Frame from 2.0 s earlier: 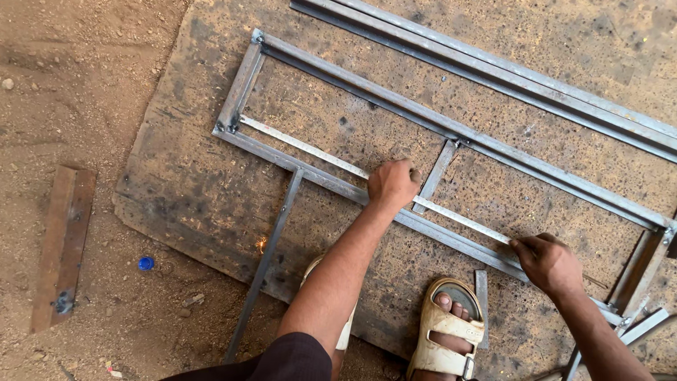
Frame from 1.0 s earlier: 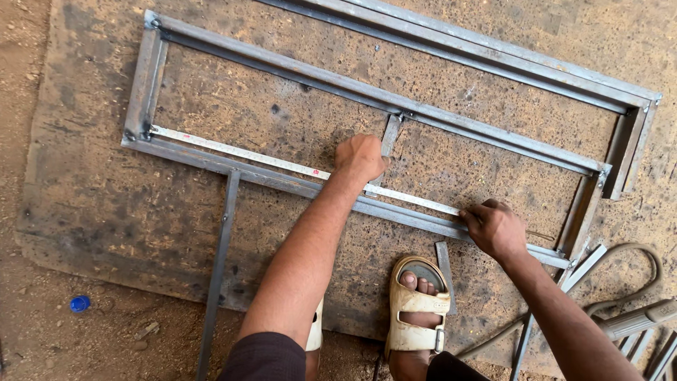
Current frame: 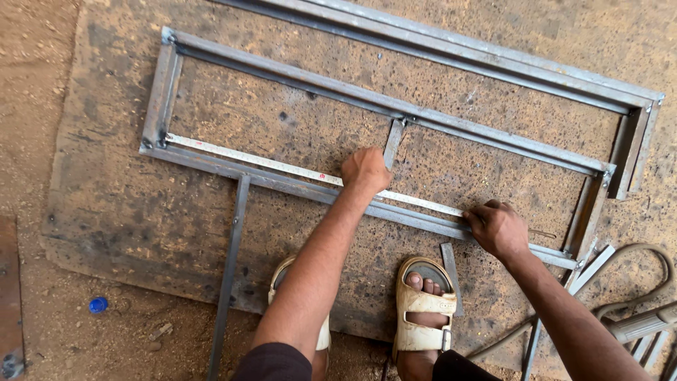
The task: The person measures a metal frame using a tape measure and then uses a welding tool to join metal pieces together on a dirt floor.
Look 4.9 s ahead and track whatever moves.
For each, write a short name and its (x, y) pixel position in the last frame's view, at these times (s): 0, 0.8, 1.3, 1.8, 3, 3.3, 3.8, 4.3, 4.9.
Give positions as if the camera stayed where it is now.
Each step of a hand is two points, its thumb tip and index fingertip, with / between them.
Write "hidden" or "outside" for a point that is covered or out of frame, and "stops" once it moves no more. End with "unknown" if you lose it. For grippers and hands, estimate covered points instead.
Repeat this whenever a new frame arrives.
tape measure: (476, 217) (478, 214) (488, 211) (508, 174) (259, 115) (283, 133) (322, 151) (322, 150) (326, 157)
short flat metal strip: (452, 277) (452, 277) (452, 277) (452, 277) (456, 263) (485, 240) (355, 139) (350, 138) (434, 129)
left hand: (387, 175)/(375, 166) (376, 171)/(371, 169) (382, 198)/(372, 188) (380, 195)/(371, 189) (253, 85)/(247, 84) (269, 104)/(268, 103) (308, 133)/(310, 134) (305, 131)/(307, 133) (309, 140)/(310, 140)
right hand: (466, 214)/(474, 214) (467, 214)/(474, 213) (479, 207)/(485, 206) (499, 172)/(506, 172) (454, 271)/(466, 268) (478, 224)/(471, 208) (344, 126)/(353, 122) (336, 129)/(344, 125) (430, 133)/(441, 130)

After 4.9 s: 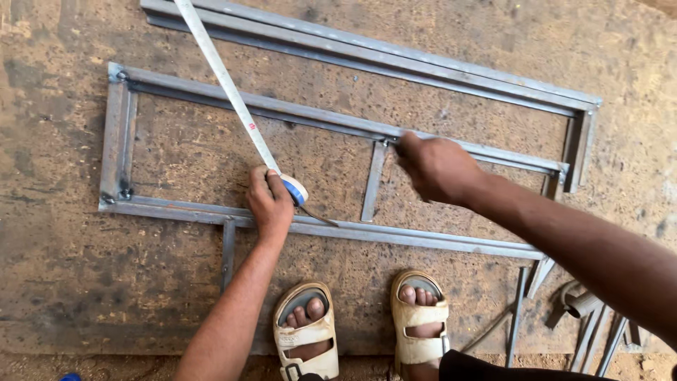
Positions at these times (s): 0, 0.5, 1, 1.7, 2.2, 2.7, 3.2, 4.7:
tape measure: (293, 190) (373, 202) (328, 202) (300, 187) (291, 186) (293, 186) (294, 198) (484, 175)
short flat metal strip: (401, 151) (425, 167) (443, 179) (366, 186) (315, 187) (306, 172) (320, 192) (475, 185)
left hand: (273, 174)/(272, 173) (353, 188)/(360, 190) (310, 186)/(312, 187) (280, 171)/(281, 173) (268, 169)/(269, 170) (270, 174)/(270, 177) (272, 173)/(271, 173) (310, 137)/(315, 145)
right hand: (402, 161)/(411, 156) (422, 198)/(422, 163) (440, 194)/(450, 176) (370, 178)/(370, 178) (317, 186)/(335, 185) (322, 184)/(316, 169) (334, 190)/(340, 188) (471, 175)/(472, 175)

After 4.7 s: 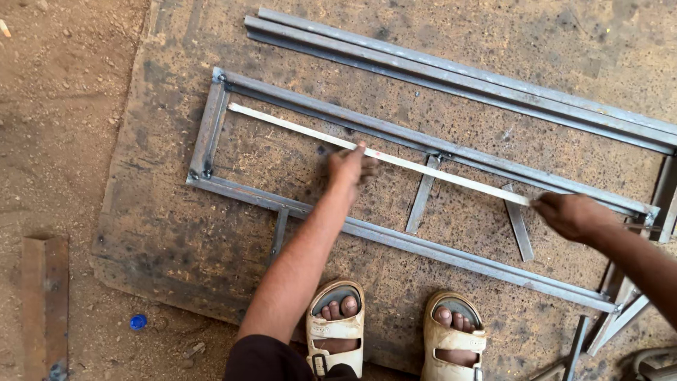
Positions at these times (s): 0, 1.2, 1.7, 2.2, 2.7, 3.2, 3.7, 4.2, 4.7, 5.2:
tape measure: (544, 205) (560, 201) (558, 231) (534, 238) (537, 233) (538, 229) (634, 266) (598, 315) (566, 360) (566, 360)
welding electrode holder with cable: (674, 379) (674, 379) (674, 379) (674, 379) (674, 379) (674, 379) (674, 379) (674, 379) (672, 369) outside
left hand: (364, 145)/(368, 152) (355, 149)/(360, 157) (327, 172)/(336, 184) (323, 189)/(336, 193) (326, 192)/(341, 198) (332, 193)/(344, 199) (341, 191)/(351, 198) (390, 202)/(384, 198) (492, 266)/(488, 259) (594, 298)/(585, 285)
right hand: (531, 204)/(535, 205) (534, 204)/(542, 208) (546, 230)/(550, 232) (526, 242)/(529, 242) (522, 240)/(524, 245) (521, 238)/(526, 243) (606, 265)/(604, 264) (531, 298)/(539, 299) (669, 348)/outside outside

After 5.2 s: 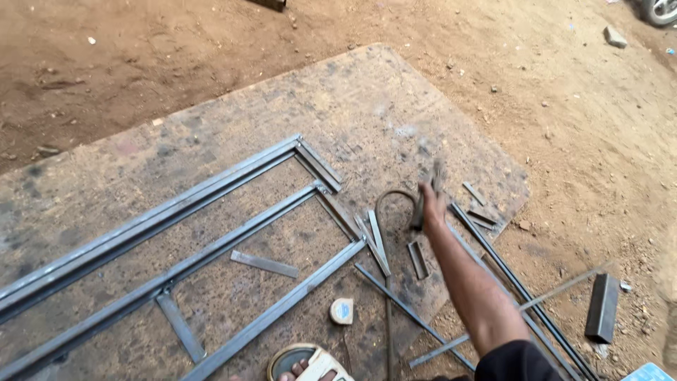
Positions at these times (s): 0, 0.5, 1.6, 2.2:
welding electrode holder with cable: (432, 196) (274, 233) (245, 313) (226, 322)
left hand: (240, 298)/(241, 293) outside/(250, 376) outside/(129, 368) outside/(121, 365)
right hand: (421, 186)/(431, 191) (317, 252)/(302, 199) (320, 339)/(288, 296) (284, 340)/(271, 290)

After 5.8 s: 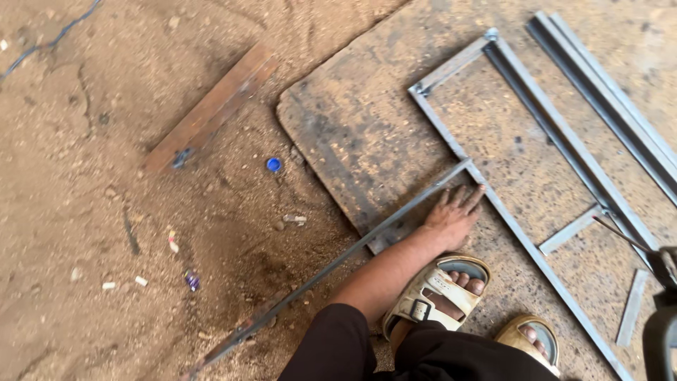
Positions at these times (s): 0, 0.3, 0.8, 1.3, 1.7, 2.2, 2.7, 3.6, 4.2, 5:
welding electrode holder with cable: (663, 312) outside (668, 361) outside outside outside outside outside outside outside
thin short metal rod: hidden hidden hidden hidden hidden hidden hidden hidden (587, 153) (548, 222)
left hand: (461, 231)/(480, 204) (470, 241)/(479, 208) (471, 228)/(467, 198) (580, 159)/(584, 126) (551, 92)/(541, 57) (562, 35)/(563, 10) outside outside (579, 148)/(580, 148) (537, 215)/(556, 215)
right hand: (601, 353)/(663, 322) outside outside outside outside (646, 88)/(673, 73) (573, 36)/(594, 30) (550, 48)/(582, 37) (654, 74)/outside outside

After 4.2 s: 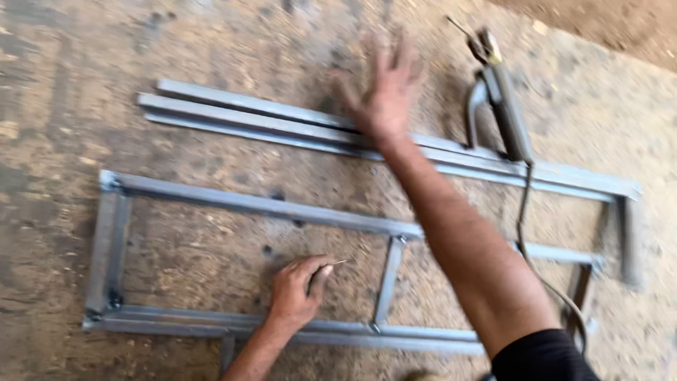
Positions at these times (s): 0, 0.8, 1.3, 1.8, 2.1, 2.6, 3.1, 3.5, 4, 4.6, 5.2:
welding electrode holder with cable: (502, 104) (650, 171) (495, 372) (479, 352) (476, 348) (474, 355) (461, 366) (462, 366) (460, 362) stops
thin short metal rod: (336, 262) (362, 302) (353, 289) (356, 296) (359, 301) (359, 298) (361, 297) (363, 295) (364, 298) stops
left hand: (326, 266)/(328, 259) (350, 306)/(364, 289) (340, 295)/(343, 290) (345, 299)/(350, 292) (340, 300)/(352, 298) (344, 296)/(348, 297) (338, 293)/(343, 294) (340, 294)/(343, 292) (352, 302)/(352, 298) (339, 297)/(340, 300) (339, 293)/(343, 300)
right hand: (337, 83)/(379, 39) (610, 220)/(655, 163) outside/(496, 340) outside/(481, 327) outside/(479, 323) outside/(474, 327) outside/(458, 344) outside/(455, 346) outside/(455, 340) outside/(463, 338) outside/(461, 339)

